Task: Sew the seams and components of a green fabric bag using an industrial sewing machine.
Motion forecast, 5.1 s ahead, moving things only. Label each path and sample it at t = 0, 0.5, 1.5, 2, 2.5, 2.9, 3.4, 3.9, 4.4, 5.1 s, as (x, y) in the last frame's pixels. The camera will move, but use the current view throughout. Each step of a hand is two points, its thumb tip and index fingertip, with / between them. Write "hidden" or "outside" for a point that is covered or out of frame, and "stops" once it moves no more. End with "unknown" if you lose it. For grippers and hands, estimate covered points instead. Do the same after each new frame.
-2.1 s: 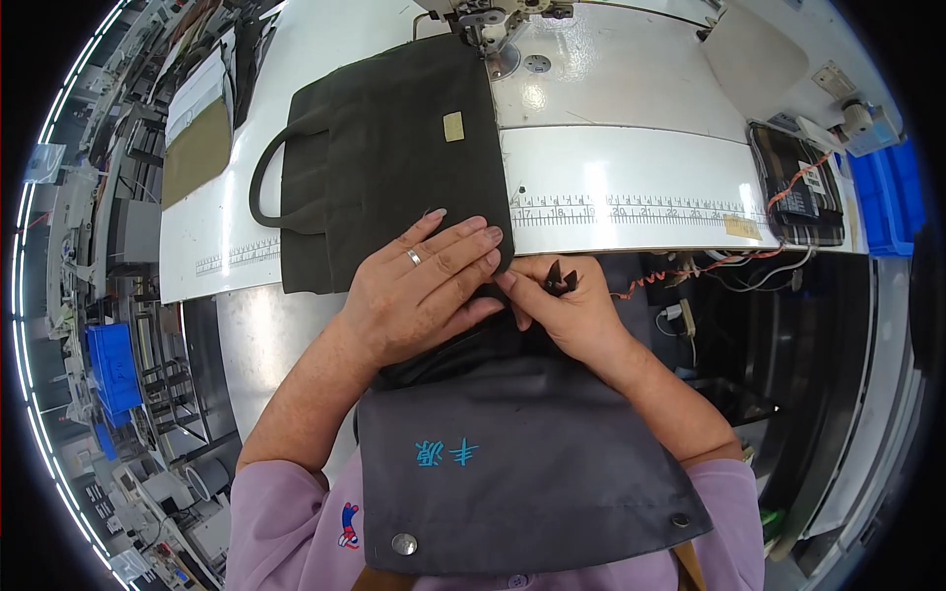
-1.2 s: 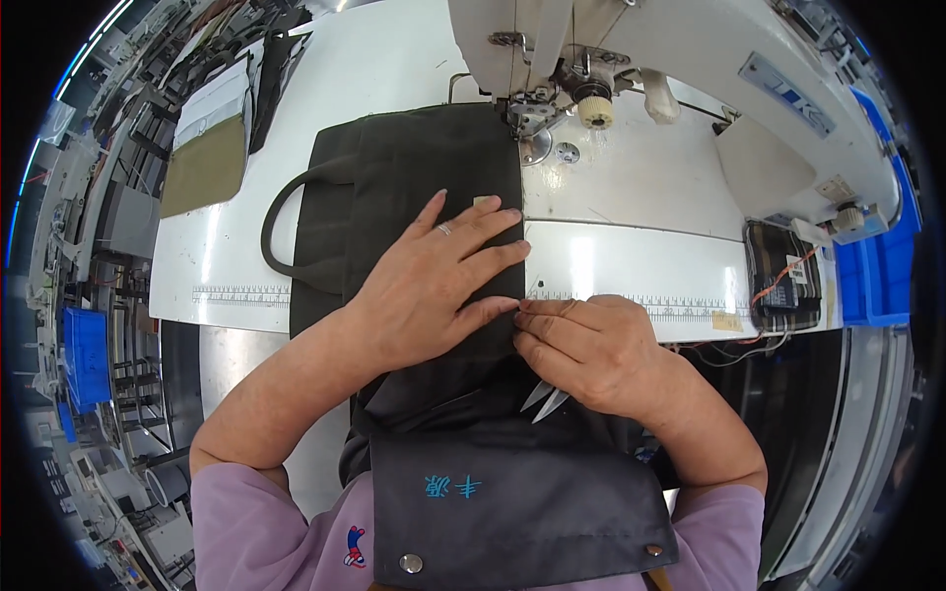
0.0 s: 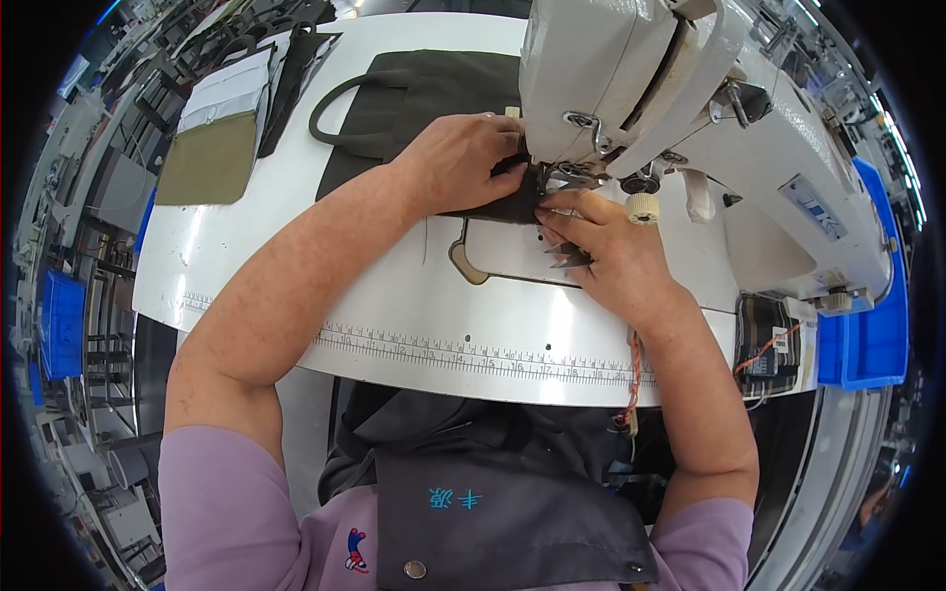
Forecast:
dark green fabric bag panel with handle: (429, 130) (436, 128) (407, 151) (390, 168) (404, 279) (414, 255) (420, 253) (436, 251) (438, 247) (423, 249)
metal thread snips: (571, 256) (568, 255) (568, 251) (568, 250) (566, 250) (567, 247) (568, 245) (554, 253) stops
left hand: (518, 168)/(513, 159) (509, 221)/(528, 209) (497, 226)/(527, 203) (504, 232)/(524, 189) (503, 327)/(534, 264) (517, 304)/(540, 241) (486, 304)/(501, 286) (480, 295)/(487, 291) (476, 297)/(486, 289) (494, 313)/(528, 251)
right hand: (553, 243)/(540, 219) (561, 248)/(547, 208) (561, 251)/(548, 206) (564, 255)/(548, 207) (560, 256)/(542, 206) (563, 253)/(552, 210) (574, 254)/(574, 231) (561, 256)/(554, 248) (559, 256)/(556, 255) (572, 265)/(580, 265)

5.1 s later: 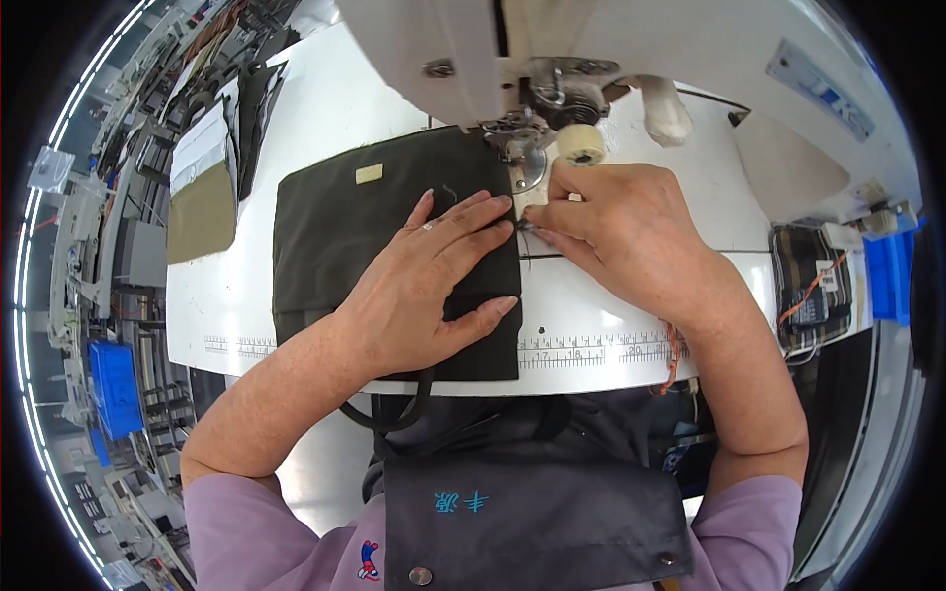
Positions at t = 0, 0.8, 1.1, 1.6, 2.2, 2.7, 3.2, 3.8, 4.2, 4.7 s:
dark green fabric bag panel with handle: (396, 251) (393, 215) (393, 210) (385, 157) (362, 183) (364, 294) (113, 528) outside outside (214, 523)
metal thread snips: (532, 225) (569, 187) (563, 264) (574, 242) (591, 203) (591, 163) (605, 177) (603, 154) (611, 150) (632, 130)
left hand: (488, 300)/(509, 226) (502, 294)/(498, 205) (482, 296)/(495, 226) (485, 196)/(490, 157) (457, 256)/(473, 175) (352, 425)/(331, 385) (97, 420)/(119, 408) (119, 491)/(128, 457) (130, 490)/(142, 461) (181, 471)/(193, 496)
right hand: (560, 232)/(570, 229) (568, 199)/(568, 169) (558, 256)/(527, 222) (565, 233)/(540, 204) (587, 203)/(560, 177) (588, 176)/(566, 147) (597, 183)/(576, 161) (590, 160)/(575, 145) (593, 156)/(579, 143) (604, 123)/(595, 123)

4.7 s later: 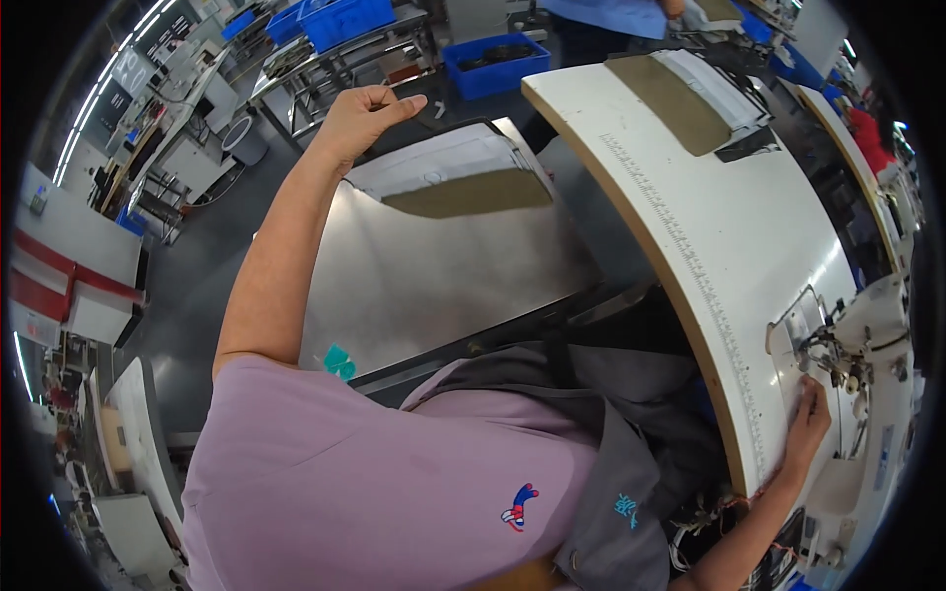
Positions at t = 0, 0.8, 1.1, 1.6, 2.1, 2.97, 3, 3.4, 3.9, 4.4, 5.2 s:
dark green fabric bag panel with handle: (451, 174) (407, 256) (384, 267) hidden hidden (438, 286) stops
dark green fabric bag panel with handle: (689, 98) (689, 98) (689, 98) (689, 98) (661, 92) (686, 273) (690, 275) (717, 300) (732, 308) (729, 310) (725, 308)
metal thread snips: (811, 402) (799, 405) (794, 406) (803, 412) (794, 414) (803, 401) (801, 403) (789, 402) (791, 441) outside (758, 543)
left hand: (419, 109)/(383, 128) (412, 293)/(386, 255) (387, 263)/(364, 230) (733, 132)/(723, 95) (723, 106)/(711, 93) (706, 171)/(707, 161) (710, 182)/(713, 163) (744, 359)/(769, 330) (764, 342)/(770, 326) (761, 327)/(766, 315) (763, 328)/(760, 310)
right hand: (811, 385)/(805, 380) (807, 399)/(805, 390) (790, 404)/(797, 386) (796, 400)/(806, 397) (795, 400)/(806, 397) (797, 397)/(806, 387) (797, 397)/(806, 386) (785, 405)/(795, 383) (793, 428)/(809, 413) outside (765, 520)/(775, 521)

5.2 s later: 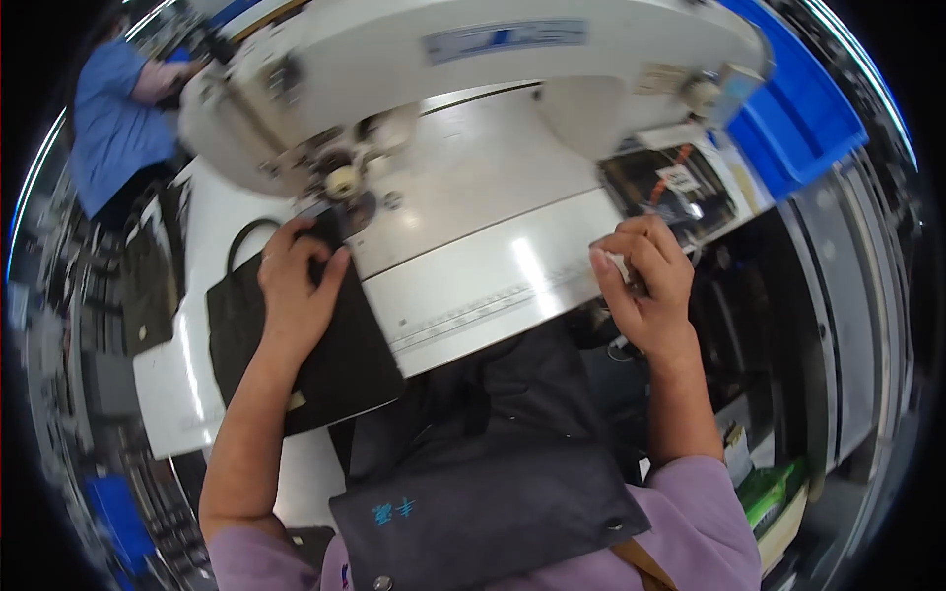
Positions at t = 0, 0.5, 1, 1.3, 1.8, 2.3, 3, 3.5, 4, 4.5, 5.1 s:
dark green fabric bag panel with handle: (303, 332) (304, 339) (298, 335) (295, 336) (300, 341) (306, 345) (303, 342) (298, 310) (296, 299) stops
metal thread snips: (630, 275) (401, 246) (409, 229) (368, 215) (371, 213) (392, 224) (410, 281) (402, 245) (408, 244) (408, 247) (439, 189)
left hand: (338, 255)/(318, 260) (357, 269)/(344, 270) (351, 277)/(337, 277) (357, 293)/(341, 288) (363, 292)/(345, 288) (365, 286)/(350, 287) (372, 328)/(361, 273) (365, 271)/(350, 222) (364, 259)/(351, 212) (365, 258)/(347, 210) (367, 256)/(346, 206)
right hand: (596, 260)/(602, 246) (401, 255)/(379, 245) (394, 249)/(380, 236) (335, 244)/(378, 263) (351, 265)/(380, 260) (386, 249)/(392, 228) (414, 280)/(381, 261) (401, 253)/(374, 220) (403, 251)/(375, 214) (407, 254)/(375, 213) (397, 194)/(404, 188)

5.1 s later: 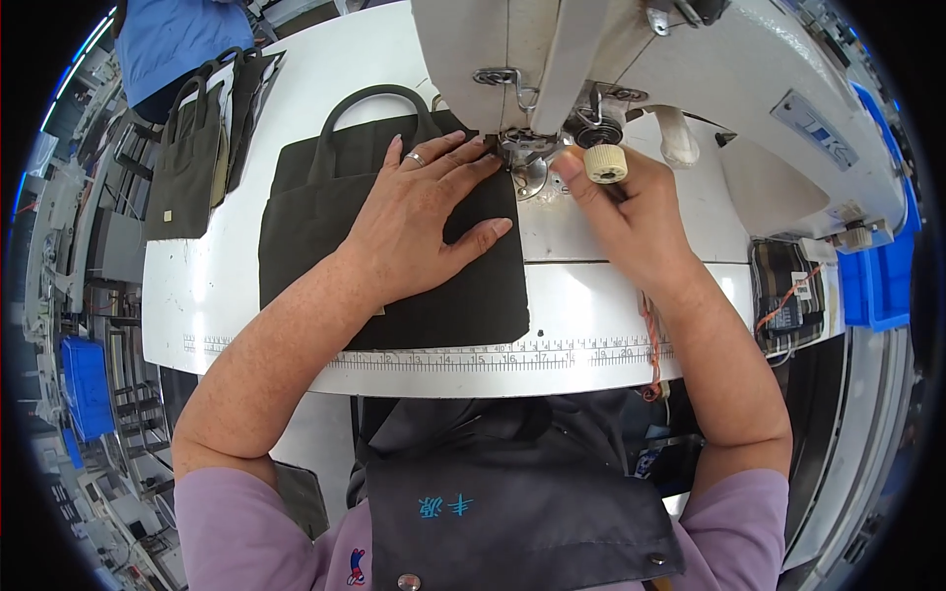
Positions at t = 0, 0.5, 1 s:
metal thread snips: (613, 192) (647, 134) (647, 141)
right hand: (566, 176)/(570, 170) (608, 108)/(586, 137) (604, 116)/(581, 141)

